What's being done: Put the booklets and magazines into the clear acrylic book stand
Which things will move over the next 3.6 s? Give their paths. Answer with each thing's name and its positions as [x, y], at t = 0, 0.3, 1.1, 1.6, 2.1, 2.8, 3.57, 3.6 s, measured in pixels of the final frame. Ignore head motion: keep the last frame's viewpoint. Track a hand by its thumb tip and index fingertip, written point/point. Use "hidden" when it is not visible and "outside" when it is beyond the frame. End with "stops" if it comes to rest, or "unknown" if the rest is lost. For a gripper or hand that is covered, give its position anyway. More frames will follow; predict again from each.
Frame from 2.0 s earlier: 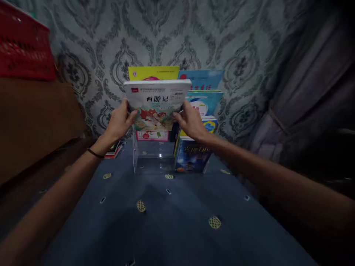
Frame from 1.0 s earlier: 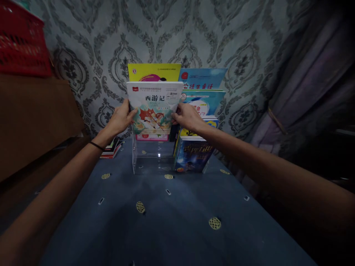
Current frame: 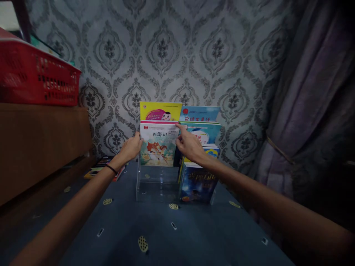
white Journey to the West book: [159, 145] [157, 145] [151, 145] [151, 145] [159, 143] stops
left hand: [142, 140]/[140, 138] [142, 140]/[141, 138] [144, 151]/[141, 138] [144, 152]/[141, 139] [118, 187]/[121, 173] [102, 234]/[107, 223] [121, 199]/[124, 189] [124, 193]/[126, 183]
right hand: [177, 140]/[174, 125] [172, 138]/[169, 125] [152, 128]/[154, 120] [153, 128]/[152, 121] [147, 171]/[138, 159] [159, 251]/[149, 241] [163, 242]/[156, 229] [163, 242]/[156, 229]

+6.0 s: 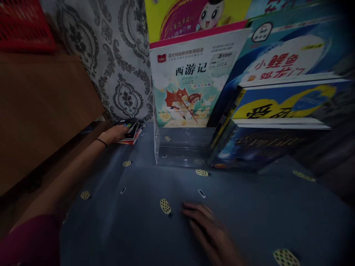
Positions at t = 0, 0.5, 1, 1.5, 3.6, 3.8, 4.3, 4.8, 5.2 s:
dark glossy magazine: [126, 129] [126, 128] [125, 128] [125, 127] [119, 125] [124, 131] [120, 126] [116, 125] [115, 129]
stack of booklets with a green cover: [128, 138] [128, 138] [128, 138] [128, 138] [128, 138] [128, 138] [119, 137] [127, 139] [126, 138]
left hand: [125, 136]/[128, 132] [123, 138]/[128, 129] [128, 138]/[130, 129] [135, 138]/[140, 130] [114, 133]/[114, 129] [115, 139]/[117, 132] [114, 131]/[115, 129] [114, 130]/[115, 128] [110, 134]/[110, 131]
right hand: [190, 221]/[178, 212] [191, 221]/[179, 215] [191, 221]/[178, 216] [191, 220]/[178, 216] [188, 220]/[175, 218] [188, 220]/[175, 216] [122, 140]/[124, 140] [123, 132]/[127, 129] [122, 135]/[126, 133]

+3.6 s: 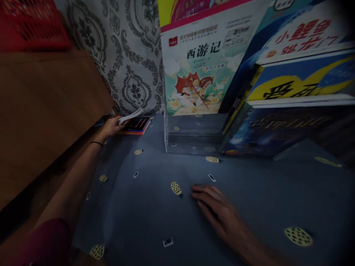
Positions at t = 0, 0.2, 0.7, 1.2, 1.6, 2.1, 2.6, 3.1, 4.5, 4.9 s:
dark glossy magazine: [129, 117] [134, 122] [129, 117] [126, 117] [125, 121] [121, 133] [125, 137] [125, 139] hidden [126, 139]
stack of booklets with a green cover: [135, 128] [135, 128] [125, 129] [132, 131] [132, 130] [132, 133] [126, 135] stops
left hand: [126, 124]/[125, 120] [127, 130]/[128, 123] [126, 122]/[126, 120] [125, 121]/[125, 119] [122, 125]/[122, 123] [127, 146]/[129, 135] [123, 140]/[121, 133] [124, 143]/[121, 139] unknown
right hand: [199, 199]/[187, 197] [199, 199]/[187, 196] [133, 131]/[135, 131] [133, 124]/[136, 121] [133, 127]/[136, 125] [139, 143]/[139, 134] [153, 188]/[147, 180] [152, 188]/[145, 184] stops

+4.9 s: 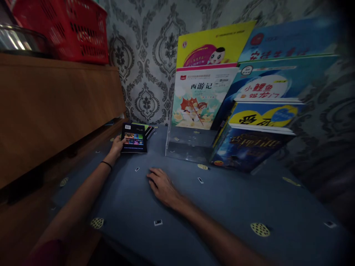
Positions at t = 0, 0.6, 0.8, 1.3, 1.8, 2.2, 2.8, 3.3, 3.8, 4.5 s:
dark glossy magazine: [134, 139] [134, 171] [142, 186] [162, 191] [163, 190] [164, 190] [163, 190] [163, 190] [163, 183] [178, 186]
left hand: [127, 135]/[127, 136] [131, 159]/[132, 161] [144, 169]/[141, 173] [162, 186]/[166, 177] [155, 181]/[156, 168] [154, 180]/[155, 168] [162, 208]/[167, 189] [156, 193]/[162, 169] [159, 170]/[152, 166] [161, 183]/[155, 187]
right hand: [150, 181]/[145, 178] [153, 175]/[145, 171] [156, 182]/[148, 177] [168, 194]/[163, 181] [170, 203]/[169, 180] [176, 210]/[173, 187] [185, 225]/[173, 219] [179, 202]/[180, 177] [184, 197]/[184, 180] [192, 176]/[189, 175]

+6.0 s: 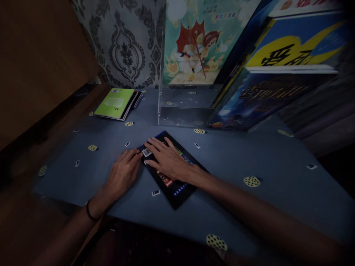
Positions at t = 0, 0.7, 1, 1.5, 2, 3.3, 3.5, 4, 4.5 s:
left hand: [139, 159]/[145, 155] [143, 157]/[145, 153] [144, 156]/[146, 151] [154, 145]/[158, 141] [157, 141]/[164, 134] [162, 143]/[170, 140] [167, 146]/[171, 140] [170, 150]/[176, 143] [172, 152]/[178, 144]
right hand: [145, 160]/[143, 144] [165, 150]/[162, 138] [166, 151]/[161, 139] [166, 152]/[162, 139] [167, 154]/[162, 141] [188, 161]/[180, 152] [188, 161]/[180, 152] [191, 158]/[182, 152] [197, 155]/[188, 157]

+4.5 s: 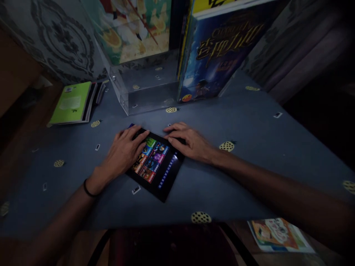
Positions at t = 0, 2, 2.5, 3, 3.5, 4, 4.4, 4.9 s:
dark glossy magazine: [152, 160] [146, 160] [146, 161] [146, 158] [144, 163] [77, 111] [127, 170] [130, 168]
left hand: [144, 142]/[149, 132] [153, 176]/[183, 172] [140, 206]/[165, 200] [123, 173]/[115, 153] [125, 166]/[122, 156] [66, 166]/[58, 135] [124, 199]/[136, 177] [103, 157]/[108, 146]
right hand: [168, 138]/[161, 142] [165, 139]/[164, 140] [162, 151]/[159, 143] [162, 151]/[157, 143] [161, 154]/[155, 146] [164, 140]/[155, 139] [163, 144]/[155, 143] [124, 176]/[120, 173]

